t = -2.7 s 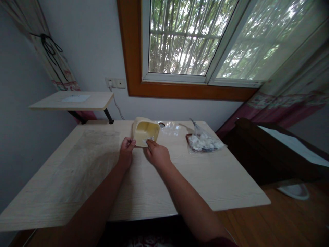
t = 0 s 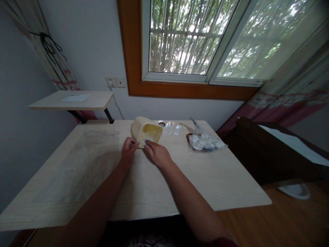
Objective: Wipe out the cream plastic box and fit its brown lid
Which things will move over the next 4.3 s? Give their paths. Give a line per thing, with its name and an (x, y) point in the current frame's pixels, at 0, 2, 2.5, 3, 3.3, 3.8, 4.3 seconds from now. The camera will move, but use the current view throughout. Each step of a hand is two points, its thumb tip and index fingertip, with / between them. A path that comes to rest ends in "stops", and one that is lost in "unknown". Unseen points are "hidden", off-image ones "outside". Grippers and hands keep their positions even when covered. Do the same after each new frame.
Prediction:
small white wipe: (147, 140) hidden (135, 138) (136, 143) (152, 141) (151, 141) (143, 141)
left hand: (139, 143)/(136, 144) (137, 139)/(134, 143) (133, 138)/(133, 141) (133, 139)/(132, 142) (135, 139)/(134, 142) stops
right hand: (146, 146)/(145, 142) (142, 142)/(144, 140) (137, 140)/(136, 139) (143, 150)/(138, 144) (153, 151)/(149, 146) (149, 150)/(147, 141) (142, 153)/(140, 141)

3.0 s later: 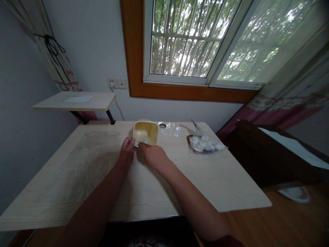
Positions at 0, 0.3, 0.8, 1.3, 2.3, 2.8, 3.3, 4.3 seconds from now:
small white wipe: (137, 144) (153, 142) (152, 142) (144, 142) (144, 142) (149, 142) stops
right hand: (145, 151)/(140, 145) (154, 152)/(150, 147) (151, 151)/(148, 143) (143, 154)/(141, 142) (145, 154)/(142, 142) (145, 154)/(143, 142) (146, 154)/(144, 142) (150, 153)/(146, 142)

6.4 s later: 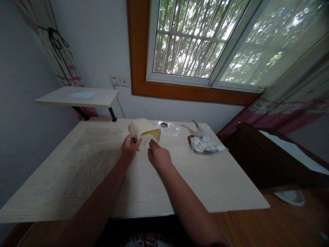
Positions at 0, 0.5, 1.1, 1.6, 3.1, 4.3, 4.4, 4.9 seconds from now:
small white wipe: (149, 142) (140, 145) (148, 142) (148, 142) (142, 144) (150, 142) (146, 142) (150, 142)
left hand: (140, 140)/(136, 140) (139, 138)/(136, 139) (136, 137)/(134, 137) stops
right hand: (151, 151)/(150, 142) (142, 156)/(140, 143) (149, 152)/(150, 142) (148, 152)/(149, 142) (141, 157)/(139, 144) (147, 152)/(147, 142) (144, 153)/(143, 143) (148, 152)/(148, 142)

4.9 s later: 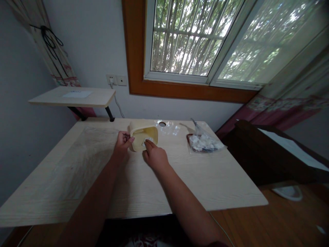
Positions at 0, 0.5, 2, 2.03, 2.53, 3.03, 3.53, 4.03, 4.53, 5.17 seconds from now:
small white wipe: (148, 141) (143, 143) (145, 143) (145, 143) (142, 144) (141, 145) (139, 144) (137, 143) hidden hidden
left hand: (133, 138)/(128, 135) (133, 138)/(128, 135) (134, 137)/(131, 140) (133, 137)/(131, 140) (133, 136)/(133, 139) (133, 135)/(133, 138) (136, 137)/(135, 140) stops
right hand: (146, 151)/(145, 141) (142, 154)/(140, 143) (147, 149)/(144, 142) (146, 150)/(144, 141) (140, 148)/(142, 144) (139, 149)/(141, 144) (141, 147)/(140, 145) (137, 142)/(138, 140) unknown

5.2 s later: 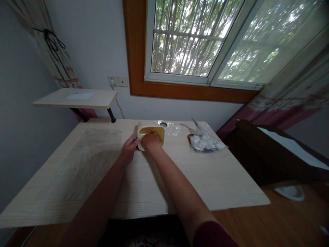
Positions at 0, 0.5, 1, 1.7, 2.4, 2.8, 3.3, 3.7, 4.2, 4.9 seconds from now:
small white wipe: hidden (140, 138) hidden hidden hidden hidden (156, 143) (149, 144) (155, 142) (151, 143)
right hand: (142, 140)/(145, 141) (140, 140)/(141, 138) (140, 140)/(140, 135) (142, 138)/(143, 138) (146, 139)/(148, 139) (142, 143)/(144, 142) (158, 153)/(156, 147) (150, 158)/(148, 144) (155, 156)/(153, 144) (152, 158)/(149, 146)

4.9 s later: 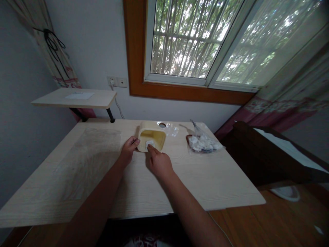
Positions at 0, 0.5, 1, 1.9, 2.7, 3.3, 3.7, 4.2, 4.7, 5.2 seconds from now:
small white wipe: (150, 143) (156, 143) (149, 144) (144, 145) (145, 144) (146, 145) (152, 143) (146, 145) (151, 144) (157, 144)
right hand: (151, 158)/(148, 147) (155, 156)/(155, 146) (148, 159)/(146, 147) (147, 160)/(142, 147) (147, 159)/(143, 146) (150, 157)/(145, 146) (154, 155)/(150, 145) (150, 157)/(145, 147) (155, 155)/(150, 146) (158, 152)/(155, 146)

